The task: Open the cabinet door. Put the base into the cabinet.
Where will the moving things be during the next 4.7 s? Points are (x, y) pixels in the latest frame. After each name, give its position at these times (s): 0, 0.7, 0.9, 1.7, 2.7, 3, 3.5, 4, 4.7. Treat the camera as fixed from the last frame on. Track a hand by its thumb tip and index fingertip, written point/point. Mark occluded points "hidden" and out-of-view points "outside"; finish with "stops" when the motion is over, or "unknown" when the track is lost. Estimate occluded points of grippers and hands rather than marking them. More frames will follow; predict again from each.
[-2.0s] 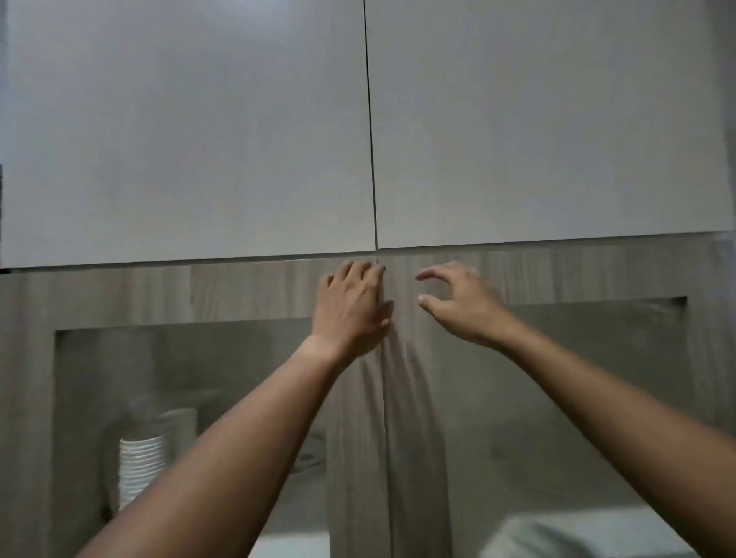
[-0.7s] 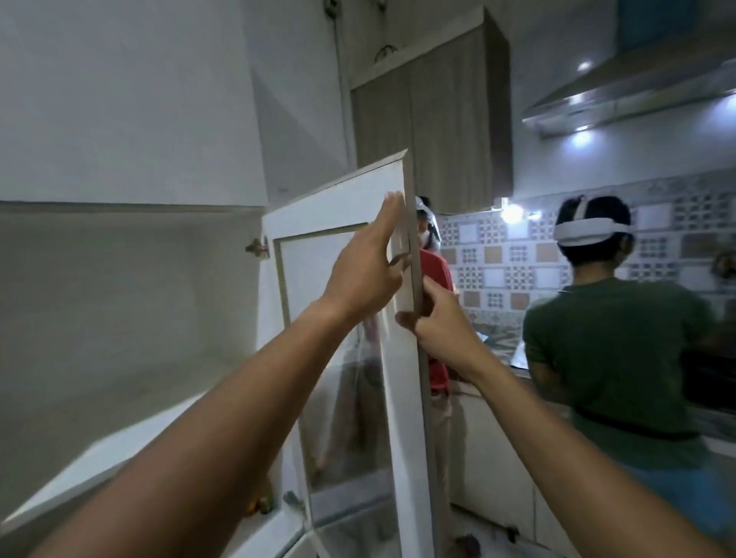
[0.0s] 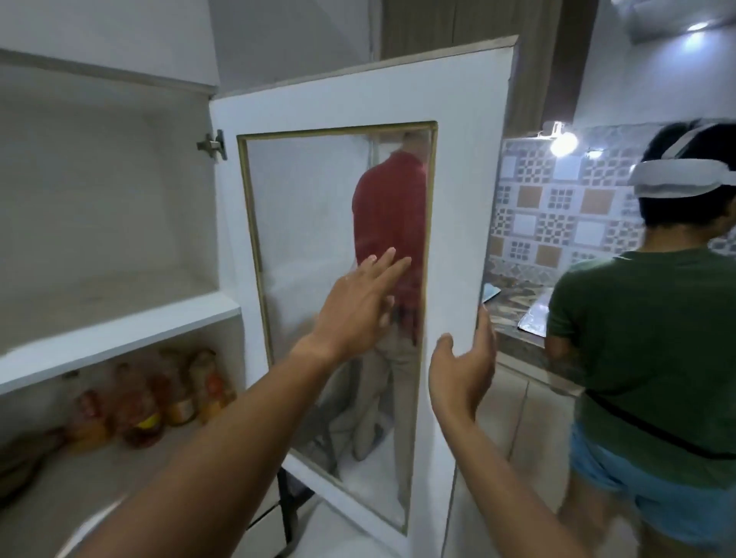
wood-framed glass cabinet door: (343, 316) hidden hidden hidden (393, 290) stops
round gray kettle base: hidden hidden hidden hidden hidden outside (19, 310) (66, 282) (78, 285)
round black kettle base with plug: hidden hidden hidden hidden outside outside (167, 315) (155, 282) (155, 286)

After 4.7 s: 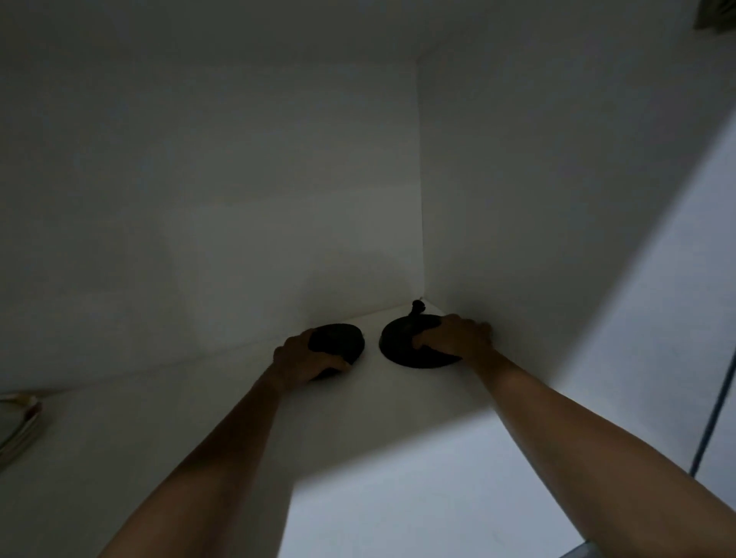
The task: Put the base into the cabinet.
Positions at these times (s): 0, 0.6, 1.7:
round black kettle base with plug: (419, 341) (408, 329) hidden
left hand: (357, 368)/(327, 336) (356, 369)/(303, 327) unknown
right hand: (411, 347)/(439, 331) (392, 342)/(440, 315) unknown

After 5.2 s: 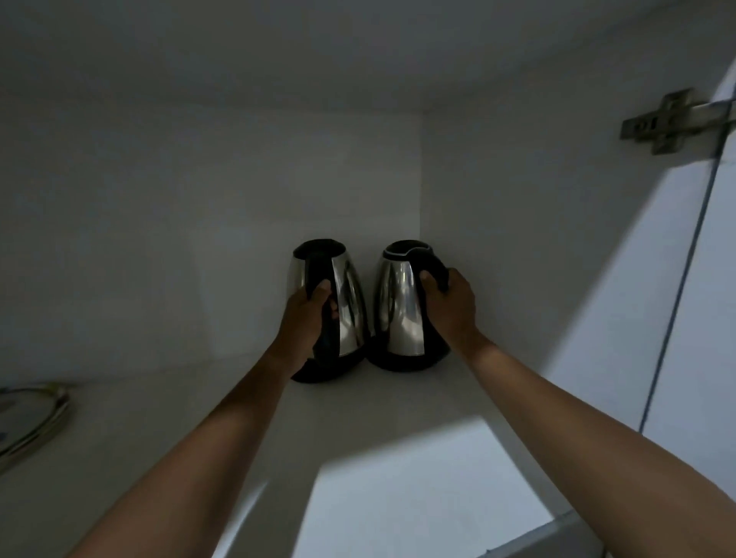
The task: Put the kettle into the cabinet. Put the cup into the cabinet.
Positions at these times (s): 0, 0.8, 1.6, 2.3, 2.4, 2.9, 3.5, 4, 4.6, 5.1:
steel kettle with black handle: (327, 306) (318, 306) (307, 302) stops
steel kettle with black handle: (408, 301) (402, 302) (401, 284) stops
left hand: (328, 282)/(335, 301) (327, 293)/(334, 311) (338, 529)/(301, 474) unknown
right hand: (427, 275)/(434, 291) (414, 272)/(424, 282) (384, 502)/(394, 436) unknown

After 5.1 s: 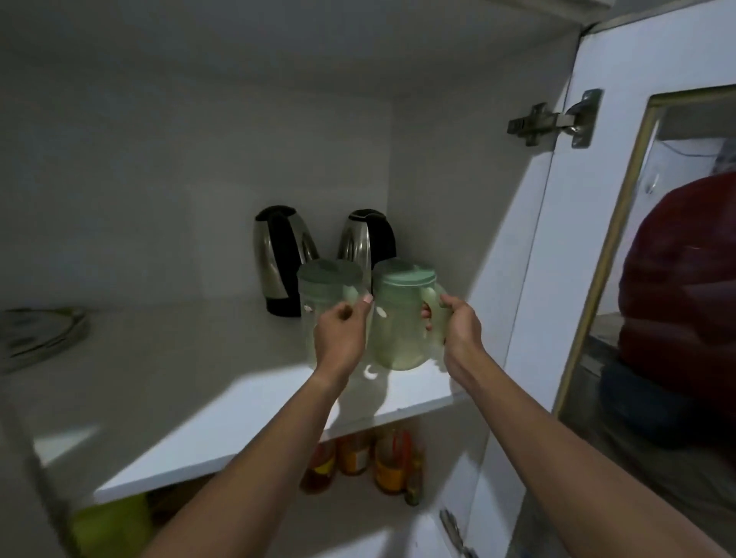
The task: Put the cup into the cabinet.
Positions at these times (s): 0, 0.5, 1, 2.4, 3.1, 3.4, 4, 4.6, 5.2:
green lidded plastic cup: (404, 313) (391, 293) (392, 271) stops
green lidded plastic cup: (331, 308) (332, 285) (329, 270) stops
green lidded plastic cup: hidden hidden hidden hidden hidden hidden outside (426, 345) (386, 319)
green lidded plastic cup: hidden hidden hidden hidden hidden hidden hidden (332, 358) (313, 315)
left hand: (369, 292)/(366, 325) (368, 268)/(370, 283) (312, 430)/(298, 412) unknown
right hand: (440, 301)/(424, 302) (430, 276)/(414, 283) (351, 397)/(365, 366) unknown

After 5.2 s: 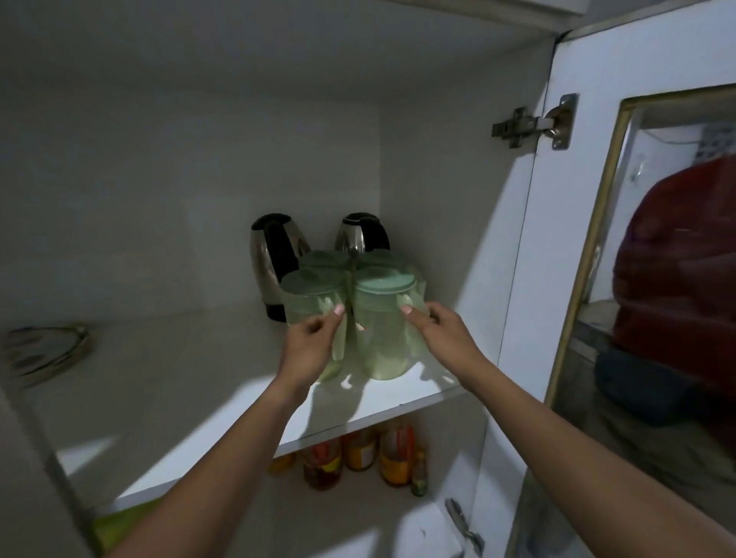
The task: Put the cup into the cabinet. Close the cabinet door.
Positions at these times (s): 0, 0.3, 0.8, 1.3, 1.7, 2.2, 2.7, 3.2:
wood-framed glass cabinet door: (644, 339) (644, 339) (644, 339) (690, 430) (713, 461) (696, 531) (469, 491) (391, 381)
left hand: (344, 306)/(345, 339) (384, 360)/(339, 351) outside unknown
right hand: (404, 303)/(406, 314) (465, 341)/(473, 328) outside unknown

